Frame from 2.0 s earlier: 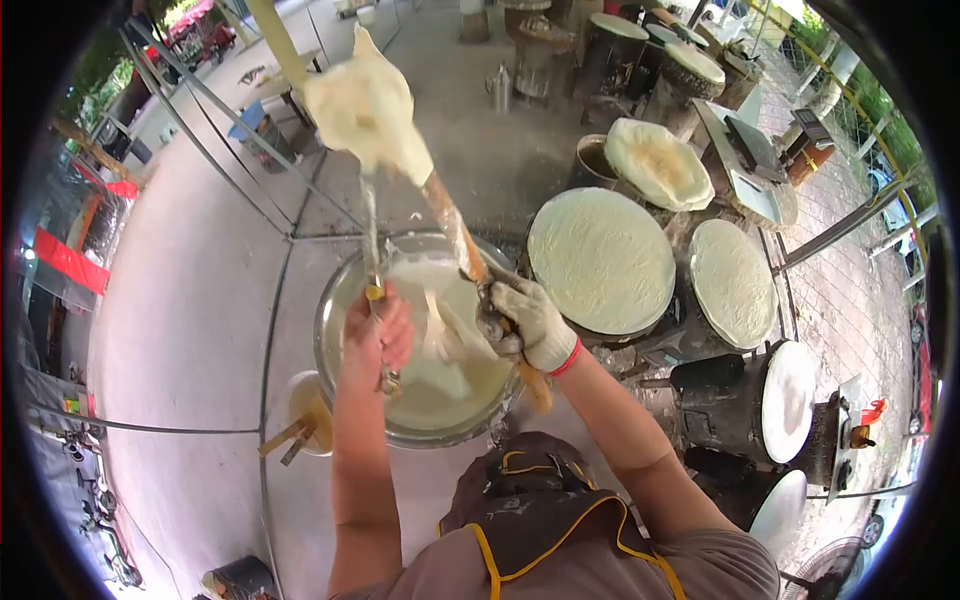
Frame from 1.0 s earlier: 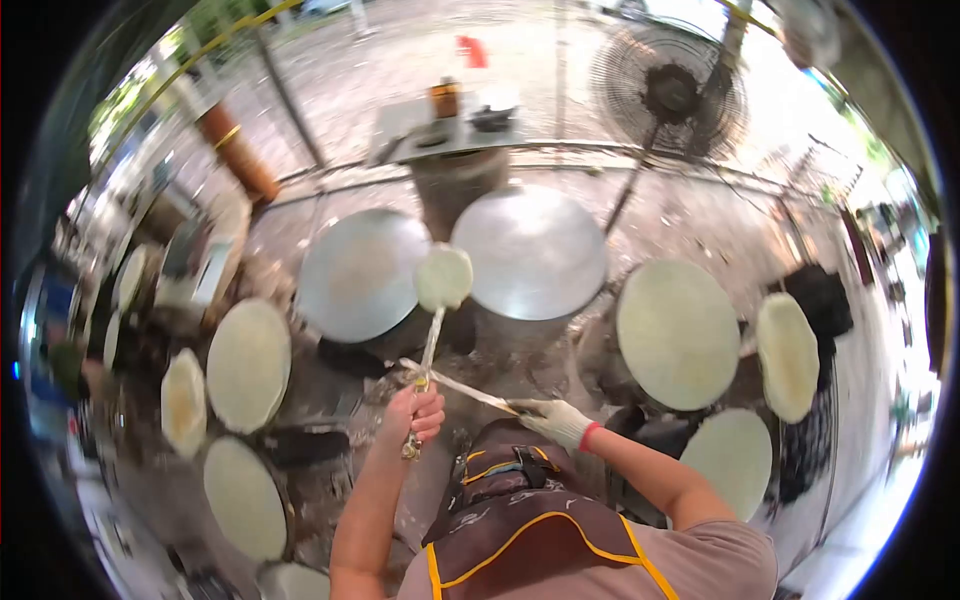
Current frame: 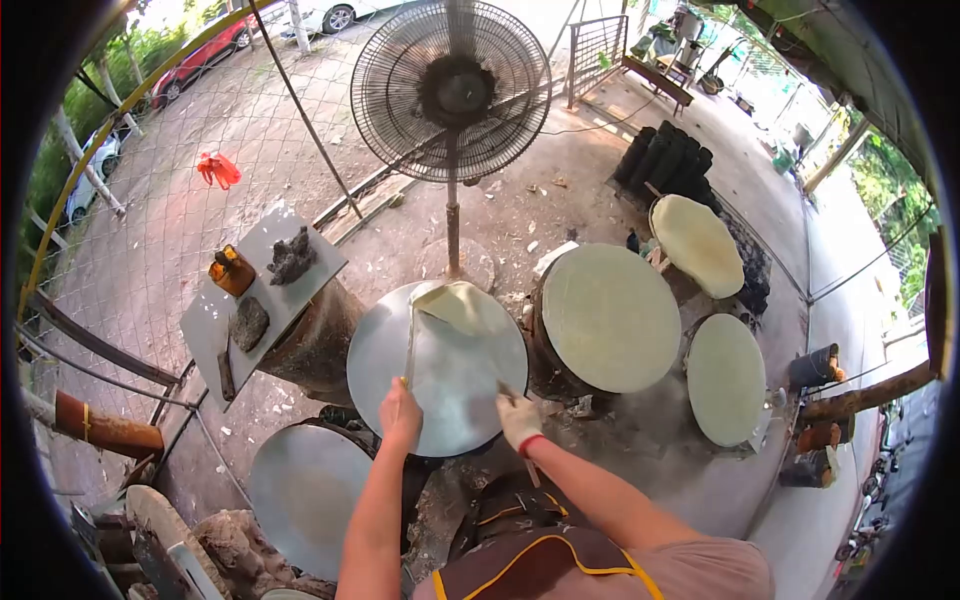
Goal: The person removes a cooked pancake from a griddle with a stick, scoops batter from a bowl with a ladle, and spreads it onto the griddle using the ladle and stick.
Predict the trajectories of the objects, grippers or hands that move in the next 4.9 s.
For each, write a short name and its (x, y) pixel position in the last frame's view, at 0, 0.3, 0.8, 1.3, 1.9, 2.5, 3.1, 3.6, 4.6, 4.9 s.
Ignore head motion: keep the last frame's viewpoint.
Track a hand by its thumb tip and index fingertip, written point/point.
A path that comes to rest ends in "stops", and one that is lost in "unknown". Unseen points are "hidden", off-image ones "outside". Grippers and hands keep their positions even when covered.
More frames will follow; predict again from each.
long-handled metal ladle: (413, 339) (389, 345) (360, 373) (367, 404) (338, 446) (393, 466) (454, 481) (457, 485) outside outside
long flat wooden spreading stick: (502, 390) (492, 381) (473, 361) (446, 364) (442, 342) (491, 387) (468, 337) (493, 407) (462, 466) (489, 456)
left hand: (405, 394)/(402, 388) (384, 403)/(376, 393) (343, 440)/(340, 408) (354, 477)/(349, 447) (388, 493)/(384, 491) (447, 510)/(434, 508) (507, 533)/(486, 528) (495, 540)/(479, 532) outside outside
right hand: (503, 397)/(505, 383) (494, 391)/(496, 382) (479, 372)/(477, 367) (454, 376)/(454, 367) (462, 349)/(459, 346) (520, 369)/(530, 373) (489, 354)/(487, 358) (528, 404)/(520, 402) (454, 482)/(451, 485) (488, 474)/(487, 475)

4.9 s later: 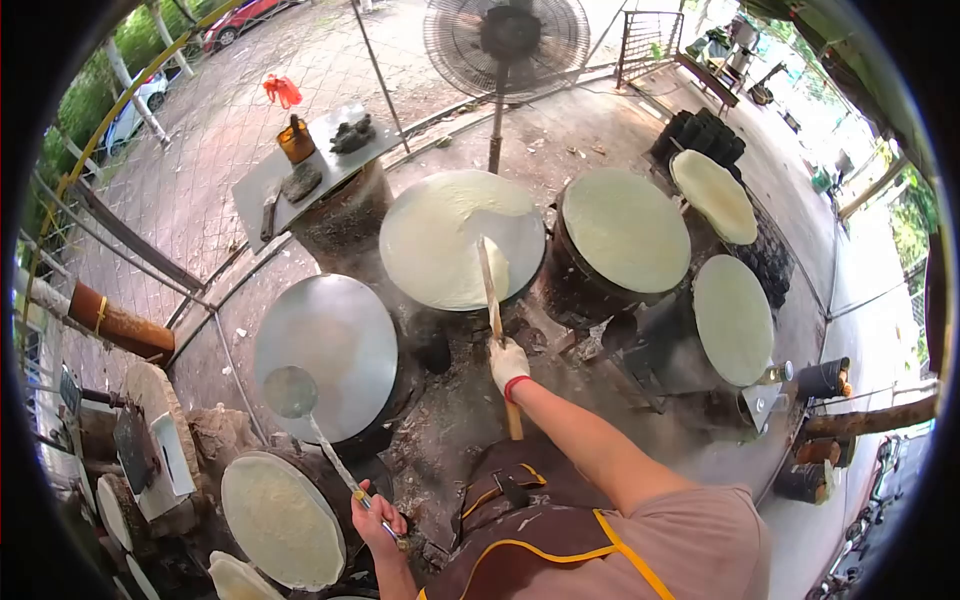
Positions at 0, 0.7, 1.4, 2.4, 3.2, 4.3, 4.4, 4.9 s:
long-handled metal ladle: (329, 450) (484, 356) (470, 347) (499, 327) (483, 271) (281, 339) (276, 343) (260, 370)
long flat wooden spreading stick: (497, 322) (549, 254) (543, 263) (521, 218) (529, 263) (361, 319) (365, 331) (310, 339)
left hand: (372, 497)/(371, 487) (526, 409)/(522, 401) (502, 402)/(496, 395) (524, 365)/(521, 368) (506, 317)/(510, 311) (297, 390)/(286, 378) (292, 396)/(281, 383) (273, 430)/(257, 406)
right hand: (492, 339)/(491, 346) (561, 269)/(561, 275) (553, 275)/(545, 269) (531, 231)/(524, 232) (545, 276)/(537, 272) (372, 334)/(375, 328) (373, 347)/(375, 340) (320, 352)/(326, 351)

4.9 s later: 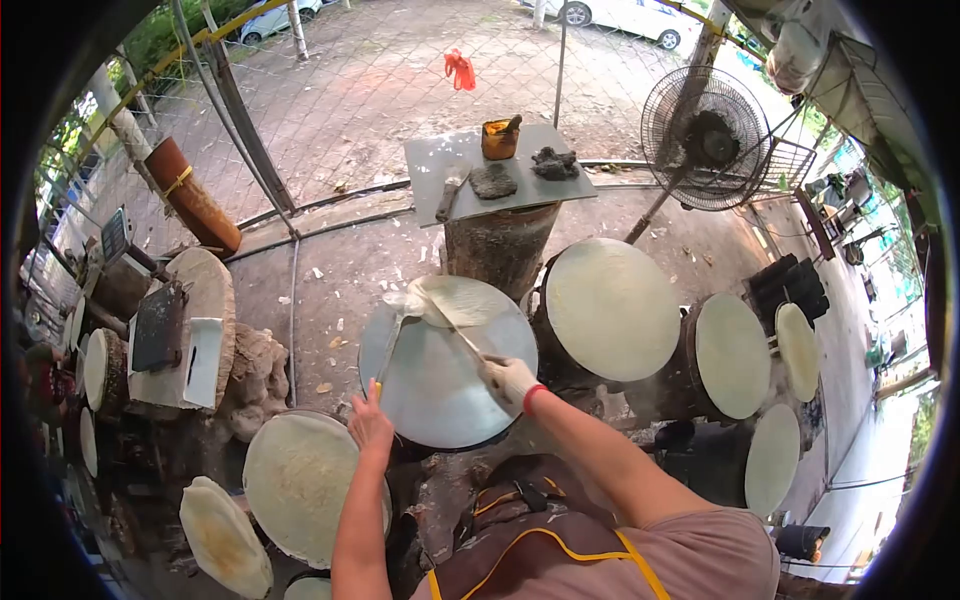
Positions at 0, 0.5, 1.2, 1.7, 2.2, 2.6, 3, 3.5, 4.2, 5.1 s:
long-handled metal ladle: (390, 348) (372, 394) (356, 420) (370, 474) (408, 496) (438, 510) (471, 521) (451, 573) outside (506, 578)
long flat wooden spreading stick: (473, 348) (469, 344) (459, 333) (459, 373) (491, 336) (495, 330) (508, 320) (519, 414) (478, 470) (541, 454)
left hand: (376, 413)/(370, 382) (362, 461)/(356, 430) (399, 472)/(379, 458) (442, 512)/(438, 504) (459, 526)/(456, 514) (491, 535)/(487, 526) (520, 546)/(516, 537) outside/(488, 593) outside outside/(536, 589)
right hand: (483, 367)/(481, 365) (484, 362)/(485, 356) (473, 344)/(477, 342) (491, 361)/(488, 364) (494, 334)/(497, 341) (509, 327)/(502, 333) (521, 322)/(516, 327) (536, 437)/(528, 436) (474, 489)/(473, 484) (561, 469)/(554, 461)

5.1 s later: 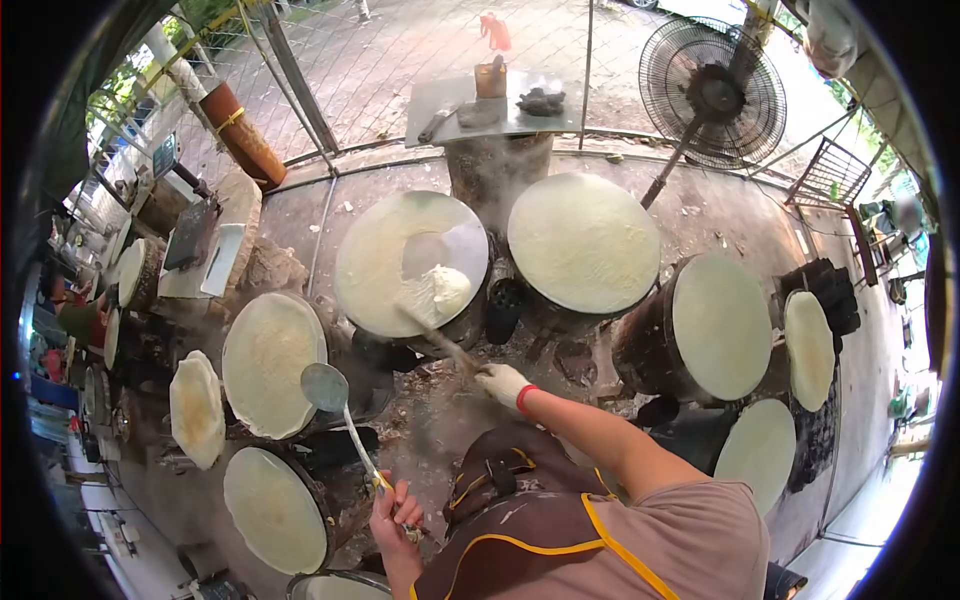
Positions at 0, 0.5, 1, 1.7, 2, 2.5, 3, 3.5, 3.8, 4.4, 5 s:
long-handled metal ladle: (358, 446) (408, 404) (387, 390) (374, 393) (387, 385) (414, 387) (414, 324) (385, 351) (317, 476) outside outside
long flat wooden spreading stick: (462, 357) (486, 279) (471, 229) (475, 310) (469, 256) (457, 280) (470, 305) (438, 338) (405, 388) (249, 463) (236, 441)
left hand: (383, 491)/(388, 475) (440, 459)/(437, 440) (412, 448)/(410, 430) (387, 444)/(388, 429) (404, 434)/(404, 423) (429, 423)/(433, 417) (446, 351)/(440, 354) (405, 390)/(412, 382) (345, 501)/(347, 492) outside outside
right hand: (477, 376)/(478, 371) (501, 299)/(504, 300) (477, 244)/(481, 242) (495, 331)/(493, 322) (476, 263)/(477, 262) (475, 287)/(471, 286) (492, 319)/(488, 314) (470, 342)/(461, 331) (408, 410)/(411, 408) (260, 477)/(267, 467) (248, 459)/(249, 453)

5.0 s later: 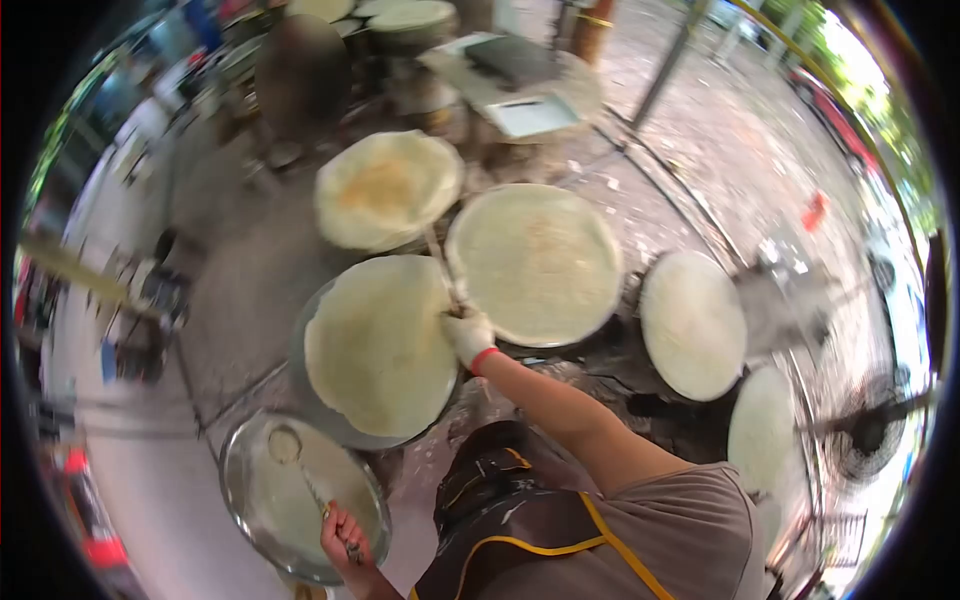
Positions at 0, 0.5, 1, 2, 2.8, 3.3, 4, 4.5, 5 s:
long-handled metal ladle: (310, 484) (401, 407) (376, 425) (307, 485) (303, 512) (320, 526) (165, 540) (323, 524) (574, 335)
long flat wooden spreading stick: (450, 285) (610, 237) (611, 223) (314, 95) (319, 324) (329, 474) (191, 530) (349, 475) (603, 385)
large thin round pancake: (382, 345) (533, 265) (529, 268) (381, 115) (385, 187) stops
left hand: (329, 510)/(334, 499) (408, 447)/(417, 434) (390, 460)/(396, 452) (326, 496)/(329, 492) (324, 530)/(329, 523) (347, 543)/(344, 544) (205, 565)/(203, 563) (351, 553)/(350, 562) (575, 402)/(571, 401)
right hand: (445, 315)/(448, 309) (611, 265)/(616, 265) (607, 251)/(611, 252) (346, 93)/(351, 82) (352, 339)/(343, 320) (335, 474)/(340, 469) (203, 538)/(210, 538) (370, 491)/(357, 467) (629, 412)/(620, 395)

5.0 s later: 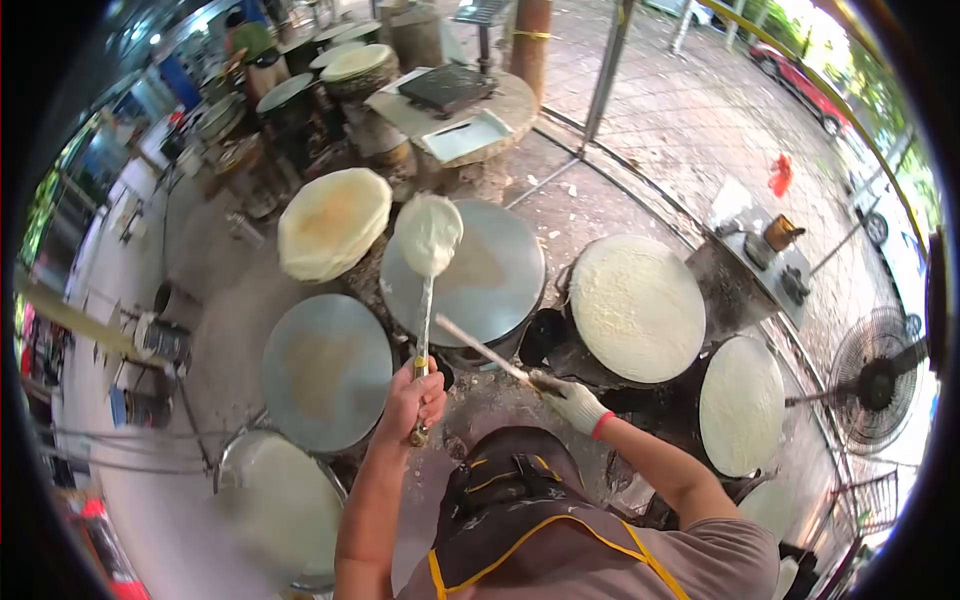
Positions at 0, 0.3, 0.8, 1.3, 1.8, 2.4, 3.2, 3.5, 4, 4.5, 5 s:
long-handled metal ladle: (426, 312) (488, 257) (451, 231) (418, 232) (384, 252) (354, 273) (350, 315) (389, 339) (426, 370) (422, 358) (295, 378)
long flat wooden spreading stick: (513, 371) (552, 294) (530, 294) (473, 259) (509, 260) (466, 252) (487, 246) (488, 290) (504, 252) (497, 309) (420, 352)
left hand: (438, 373)/(434, 373) (492, 303)/(485, 300) (429, 274)/(430, 266) (395, 277)/(393, 259) (346, 303)/(355, 271) (349, 331)/(342, 313) (376, 359)/(374, 358) (413, 390)/(400, 383) (443, 430)/(425, 419) (427, 423)/(414, 407) (315, 445)/(314, 434)
right hand: (543, 395)/(534, 380) (552, 317)/(554, 306) (526, 302)/(532, 300) (477, 271)/(480, 273) (506, 265)/(506, 268) (476, 259)/(477, 263) (494, 250)/(491, 255) (527, 284)/(522, 293) (511, 255)/(506, 260) (518, 317)/(514, 320) (418, 372)/(420, 370)

